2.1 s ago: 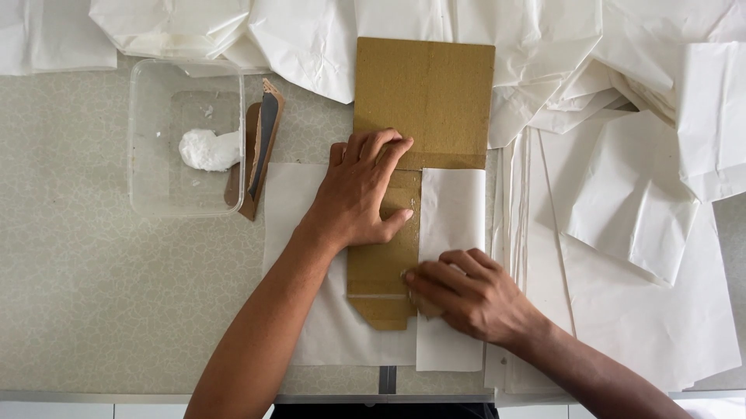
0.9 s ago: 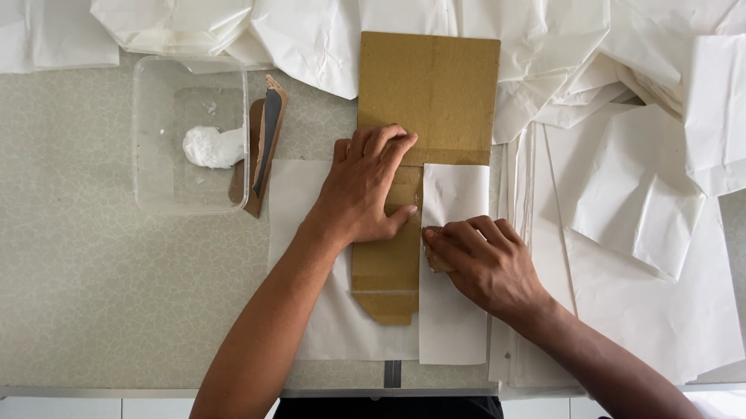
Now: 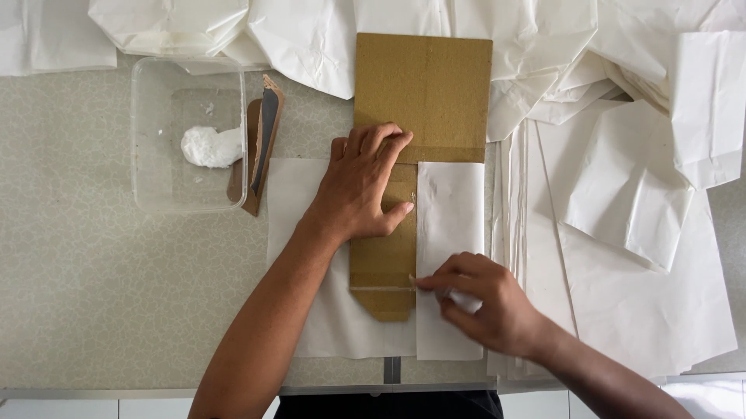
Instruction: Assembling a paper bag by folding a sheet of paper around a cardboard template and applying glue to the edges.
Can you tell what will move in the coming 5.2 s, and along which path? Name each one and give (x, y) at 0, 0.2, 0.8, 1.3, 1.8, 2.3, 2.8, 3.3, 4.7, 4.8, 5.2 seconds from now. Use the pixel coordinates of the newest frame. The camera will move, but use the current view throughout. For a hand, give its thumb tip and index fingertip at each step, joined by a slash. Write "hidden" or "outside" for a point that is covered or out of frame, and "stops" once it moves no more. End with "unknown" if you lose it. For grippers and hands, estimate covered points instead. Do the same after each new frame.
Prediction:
small brown cardboard glue spreader: (452, 297) (458, 254) (459, 248) (437, 264) (431, 297) (438, 256) (437, 311) (438, 262) (448, 336) (457, 324) (443, 203)
left hand: (406, 209)/(407, 138) (403, 211)/(408, 139) (412, 215)/(418, 135) (410, 216)/(420, 135) (414, 214)/(420, 133) (411, 216)/(420, 136) (410, 214)/(419, 133) stops
right hand: (441, 296)/(416, 282) (454, 266)/(441, 273) (453, 256)/(441, 257) (439, 241)/(434, 245) (432, 277)/(427, 270) (453, 243)/(432, 244) (453, 291)/(425, 290) (439, 249)/(425, 251) (437, 315)/(426, 321) (437, 331)/(425, 320) (446, 193)/(428, 189)

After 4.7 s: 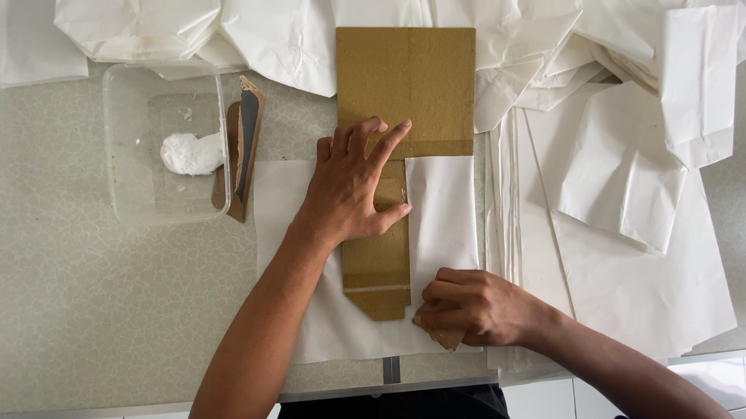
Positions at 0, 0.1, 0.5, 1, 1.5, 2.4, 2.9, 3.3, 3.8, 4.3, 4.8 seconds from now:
small brown cardboard glue spreader: (444, 333) (452, 321) (433, 197) (424, 186) (366, 144) (128, 141) (415, 140) (429, 182) (441, 202) (440, 279) (444, 301)
left hand: (407, 210)/(405, 124) (406, 210)/(405, 124) (403, 214)/(407, 123) (402, 214)/(406, 124) (406, 216)/(387, 136) (395, 205)/(381, 179) (406, 209)/(389, 127) stops
right hand: (432, 312)/(421, 319) (432, 329)/(420, 318) (435, 187)/(416, 184) (434, 179)/(412, 169) (365, 144)/(335, 125) (126, 160)/(156, 179) (422, 140)/(389, 119) (436, 170)/(417, 162) (443, 198)/(425, 188) (430, 268)/(420, 270) (434, 295)/(424, 294)

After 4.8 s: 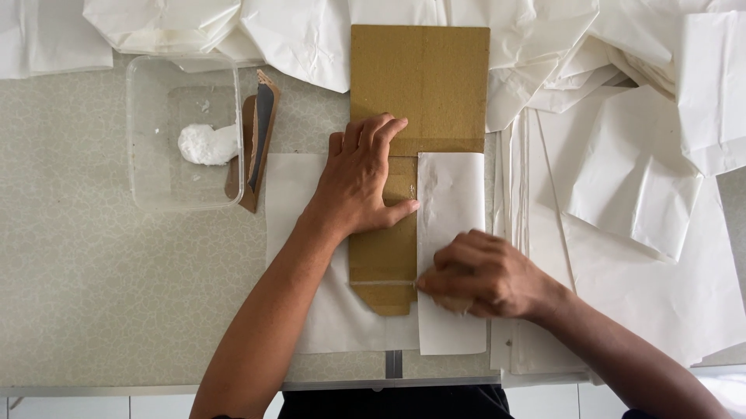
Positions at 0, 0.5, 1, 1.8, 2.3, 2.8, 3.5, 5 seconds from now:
small brown cardboard glue spreader: (449, 299) (439, 267) (439, 317) (437, 317) (447, 325) (447, 279) (429, 279) (424, 284)
left hand: (409, 206)/(404, 125) (399, 199)/(391, 115) stops
right hand: (439, 293)/(429, 291) (435, 260)/(420, 259) (425, 308)/(427, 304) (428, 302)/(426, 302) (429, 331)/(413, 332) (440, 293)/(448, 295) (437, 299)/(428, 290) (424, 300)/(421, 299)

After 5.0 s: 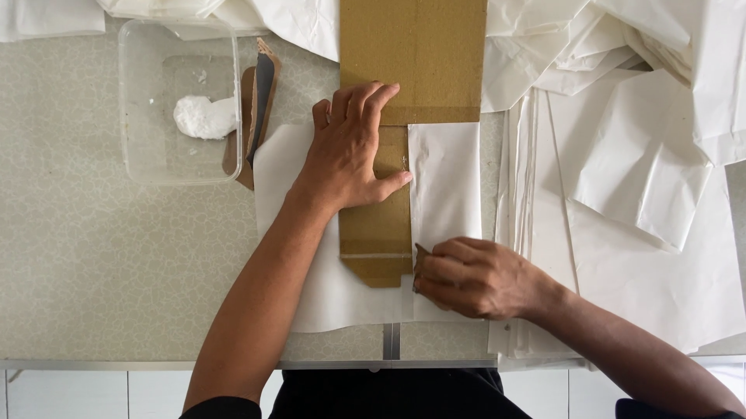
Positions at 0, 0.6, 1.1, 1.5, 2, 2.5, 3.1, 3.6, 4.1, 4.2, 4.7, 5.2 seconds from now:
small brown cardboard glue spreader: (424, 267) (435, 284) (430, 218) (422, 263) (422, 309) (449, 188) (432, 167) (432, 165) (443, 153) (440, 159) (439, 151) (428, 260)
left hand: (407, 181)/(393, 90) (404, 177)/(396, 90) (400, 179)/(395, 89) (403, 178)/(397, 90) (407, 181)/(393, 91) (400, 179)/(395, 89) (375, 153)/(380, 168) (394, 159)/(394, 158) (391, 127)/(405, 153) (390, 122)/(403, 126) (383, 117)/(379, 140) (406, 172)/(383, 159)
right hand: (424, 282)/(421, 281) (454, 319)/(433, 295) (431, 232)/(421, 236) (425, 282)/(425, 282) (420, 334)/(434, 331) (457, 195)/(445, 191) (448, 160)/(428, 168) (448, 162)/(429, 168) (439, 156)/(433, 153) (435, 163)/(429, 158) (432, 156)/(429, 153) (421, 260)/(427, 265)

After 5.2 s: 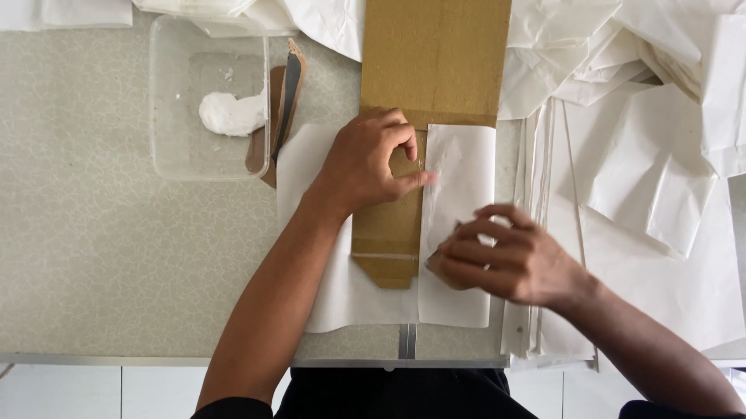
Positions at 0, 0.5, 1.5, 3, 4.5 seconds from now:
small brown cardboard glue spreader: (450, 263) (434, 270) (263, 95) (434, 270) (438, 278)
left hand: (429, 176)/(405, 163) (419, 212)/(408, 159) (439, 195)/(413, 105) (425, 197)/(416, 160) (427, 200)/(418, 160)
right hand: (443, 262)/(449, 268) (431, 294)/(437, 295) (227, 97)/(217, 101) (432, 296)/(434, 298) (435, 311)/(429, 308)

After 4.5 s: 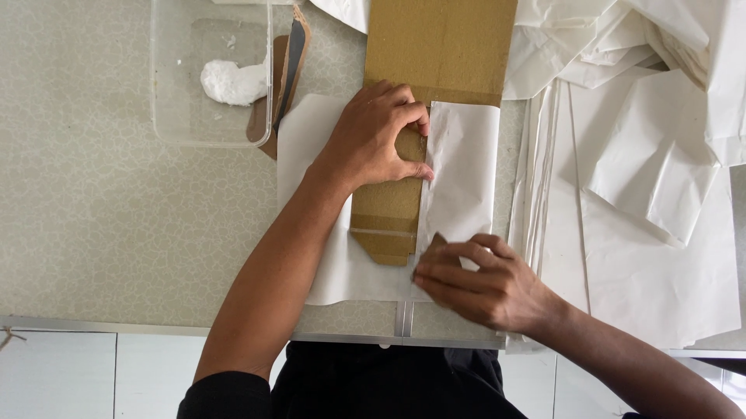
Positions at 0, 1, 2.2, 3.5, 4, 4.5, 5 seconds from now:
small brown cardboard glue spreader: (436, 257) (333, 27) stops
white paper sheet with folded flap: (458, 203) (458, 203) (452, 225) (455, 216) (474, 212) (469, 217) (466, 218)
left hand: (428, 178)/(420, 136) (422, 149)/(419, 144) (373, 124)/(345, 107) (414, 199)/(417, 184) (466, 235)/(430, 207) (443, 210)/(414, 185) (436, 206)/(414, 185)
right hand: (431, 288)/(425, 285) (377, 50)/(384, 28) (470, 133)/(469, 116) (485, 115)/(482, 113) (478, 116)/(479, 112) (465, 125)/(467, 117) (452, 125)/(456, 121)

